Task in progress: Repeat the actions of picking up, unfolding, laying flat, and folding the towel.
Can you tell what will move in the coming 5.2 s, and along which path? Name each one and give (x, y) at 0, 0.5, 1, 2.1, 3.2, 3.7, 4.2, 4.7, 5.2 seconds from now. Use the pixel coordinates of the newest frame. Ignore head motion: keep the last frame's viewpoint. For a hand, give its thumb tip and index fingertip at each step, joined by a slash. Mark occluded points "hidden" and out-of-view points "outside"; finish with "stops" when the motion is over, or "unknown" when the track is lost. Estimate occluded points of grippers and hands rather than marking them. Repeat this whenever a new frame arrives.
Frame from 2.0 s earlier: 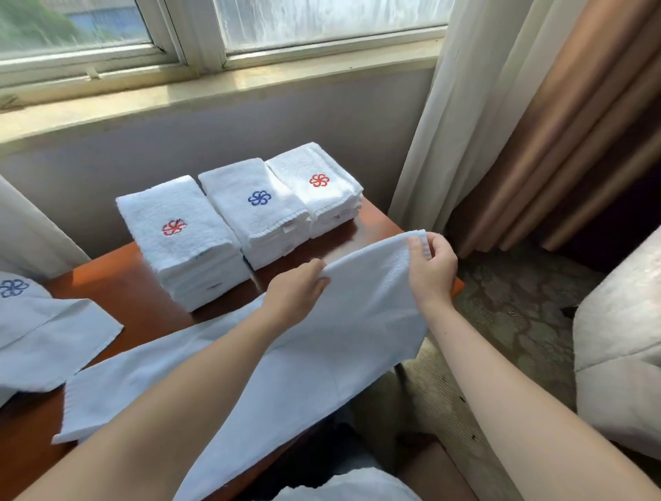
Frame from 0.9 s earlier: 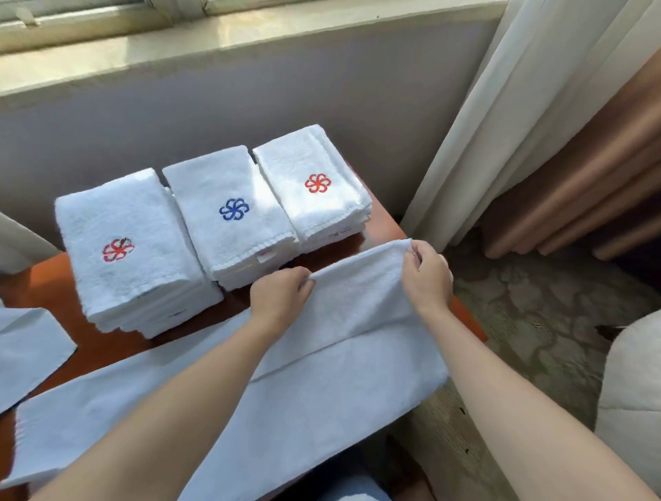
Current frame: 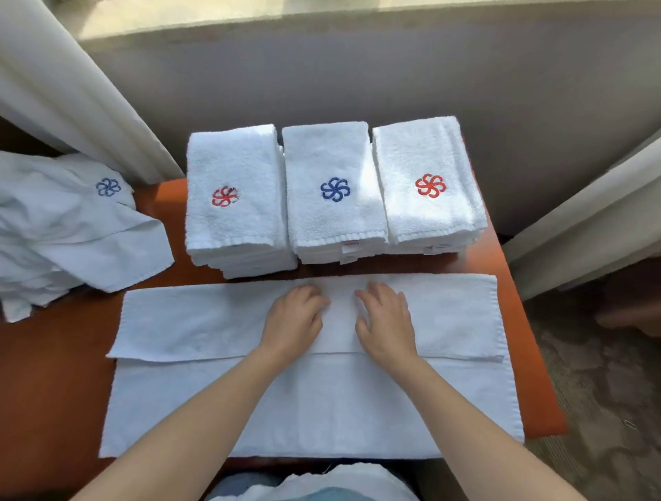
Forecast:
white towel with red flower logo: (315, 364) (315, 366) (314, 358) (314, 358) (277, 386) (261, 361) (282, 336) stops
left hand: (315, 312)/(325, 301) (238, 315)/(247, 301) (214, 318)/(218, 287) (173, 440)/(161, 397) (94, 447)/(99, 447) (63, 366)/(76, 360) (109, 311)/(116, 307) (115, 317)/(119, 295) (216, 328)/(234, 311)
right hand: (364, 315)/(358, 289) (294, 316)/(288, 285) (242, 334)/(252, 288) (229, 431)/(221, 387) (251, 447)/(250, 438) (260, 357)/(264, 352) (273, 297)/(275, 294) (274, 297)/(276, 295) (282, 302)/(280, 290)

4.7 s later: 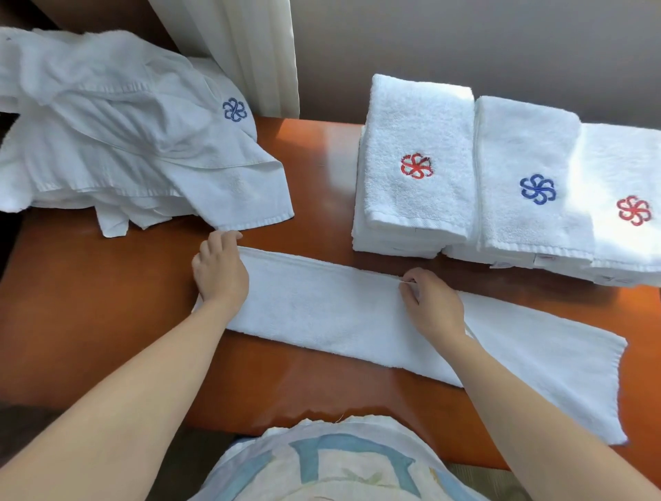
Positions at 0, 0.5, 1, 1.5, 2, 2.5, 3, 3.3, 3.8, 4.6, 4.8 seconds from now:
white towel with red flower logo: (403, 322) (399, 325) (430, 337) (387, 327) (409, 332) (427, 343) (435, 334) (409, 326) stops
left hand: (228, 261)/(234, 237) (345, 302)/(363, 289) (428, 334)/(437, 313) (481, 375)/(496, 363) (487, 368)/(511, 366) (503, 364)/(508, 365) (523, 326)/(536, 319) (505, 357)/(512, 330) (440, 351)/(431, 313) (252, 308)/(258, 276) (229, 301)/(231, 279)
right hand: (406, 284)/(405, 281) (416, 292)/(410, 277) (458, 342)/(461, 317) (518, 435)/(532, 410) (551, 454)/(545, 432) (614, 414)/(619, 415) (645, 351)/(639, 336) (546, 369)/(536, 336) (534, 378)/(533, 336) (311, 320)/(319, 284) (305, 318)/(314, 285)

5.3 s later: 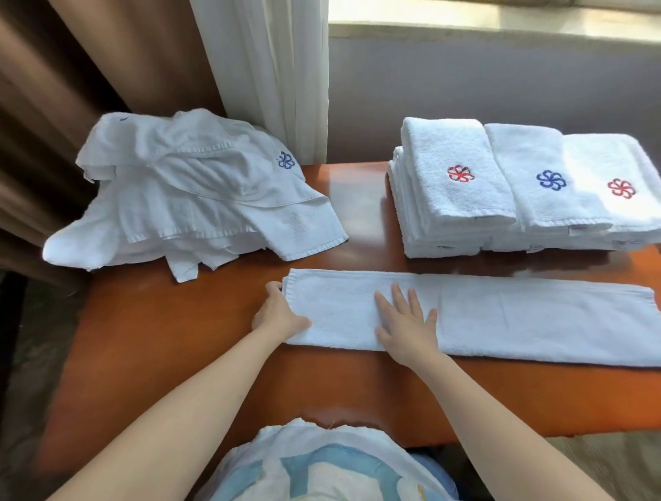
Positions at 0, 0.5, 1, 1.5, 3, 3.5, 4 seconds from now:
white towel with red flower logo: (465, 315) (493, 318) (535, 320) (564, 319) (582, 310) (582, 310) (572, 313)
left hand: (309, 320)/(280, 291) (347, 294)/(334, 281) (479, 292)/(464, 268) (523, 303)/(504, 288) (461, 309)/(451, 276) (584, 328)/(585, 295) (599, 340)/(610, 307)
right hand: (382, 325)/(378, 290) (393, 318)/(381, 299) (498, 269)/(467, 280) (525, 298)/(510, 297) (498, 316)/(490, 284) (632, 325)/(648, 303) (632, 329)/(654, 304)

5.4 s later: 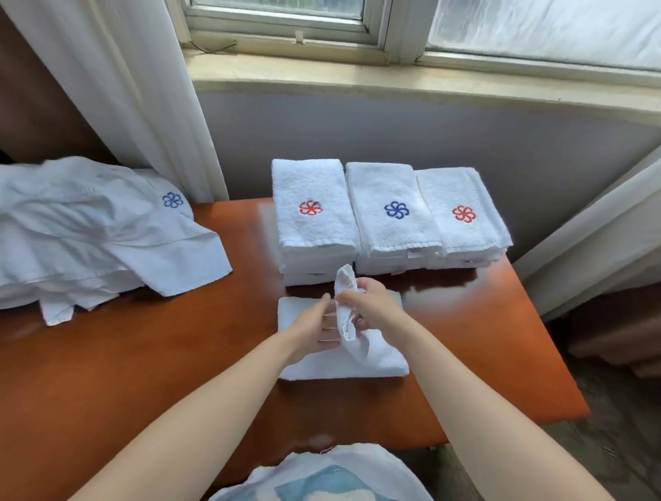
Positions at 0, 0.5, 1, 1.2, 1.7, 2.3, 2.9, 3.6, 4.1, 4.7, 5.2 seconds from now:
white towel with red flower logo: (346, 336) (338, 333) (338, 336) (337, 337) (339, 339) (350, 357) (372, 364) (397, 353) (490, 323) (463, 231) (344, 181)
left hand: (334, 296)/(352, 312) (305, 294)/(304, 303) (296, 320)/(291, 296) (294, 321)/(318, 294) (302, 375)/(325, 304) (321, 370)/(323, 329) (359, 392)/(345, 345) (388, 370)/(385, 327) (475, 337)/(493, 297) (447, 256)/(465, 200) (331, 208)/(324, 148)
right hand: (339, 299)/(342, 297) (301, 333)/(306, 306) (347, 330)/(358, 302) (333, 340)/(360, 308) (318, 385)/(355, 309) (355, 350)/(344, 316) (387, 353)/(406, 314) (426, 351)/(420, 310) (533, 337)/(534, 294) (511, 246)/(513, 193) (387, 189)/(387, 142)

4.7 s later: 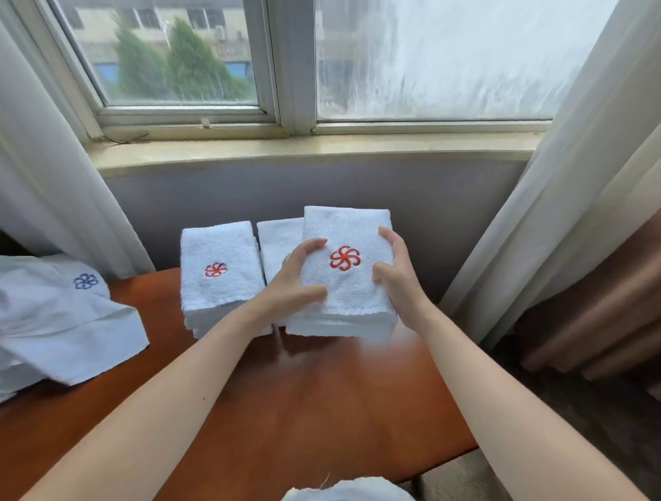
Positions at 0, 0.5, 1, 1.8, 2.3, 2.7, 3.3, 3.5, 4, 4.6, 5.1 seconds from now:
white towel with red flower logo: (345, 269) (234, 239) (212, 249) (219, 255) (218, 247) stops
white towel with red flower logo: (57, 320) (57, 320) (57, 320) (57, 320) (57, 320) (57, 320) (57, 320) (57, 320) outside outside (71, 411)
left hand: (320, 295)/(330, 242) (212, 268)/(203, 215) (188, 279)/(185, 236) (195, 281)/(182, 254) (145, 306)/(129, 277) (2, 395)/outside outside outside outside outside (72, 426)/(64, 429)
right hand: (374, 277)/(373, 230) (267, 243)/(264, 202) (243, 254)/(238, 221) (243, 261)/(243, 235) (177, 290)/(157, 269) (67, 349)/(41, 324) outside outside outside outside (76, 439)/(75, 424)

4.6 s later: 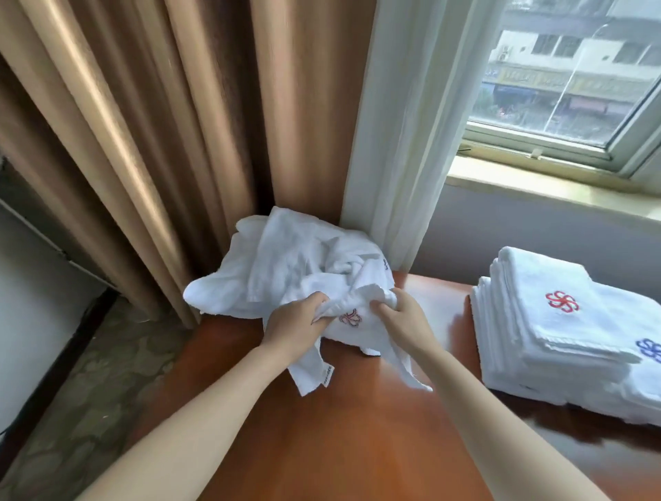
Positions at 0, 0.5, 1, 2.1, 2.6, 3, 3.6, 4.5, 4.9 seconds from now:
white towel with red flower logo: (346, 300) (406, 388) (447, 414) (435, 417) (474, 450) outside (530, 393) (522, 409) (548, 466)
left hand: (334, 313)/(322, 312) (454, 429)/(429, 419) outside/(560, 487) outside (466, 478)/(458, 493) outside (463, 416)/(457, 407) (502, 348)/(492, 358) (616, 472)/(605, 473)
right hand: (376, 303)/(376, 308) (458, 445)/(448, 425) outside/(584, 489) outside outside outside/(564, 494) outside outside outside

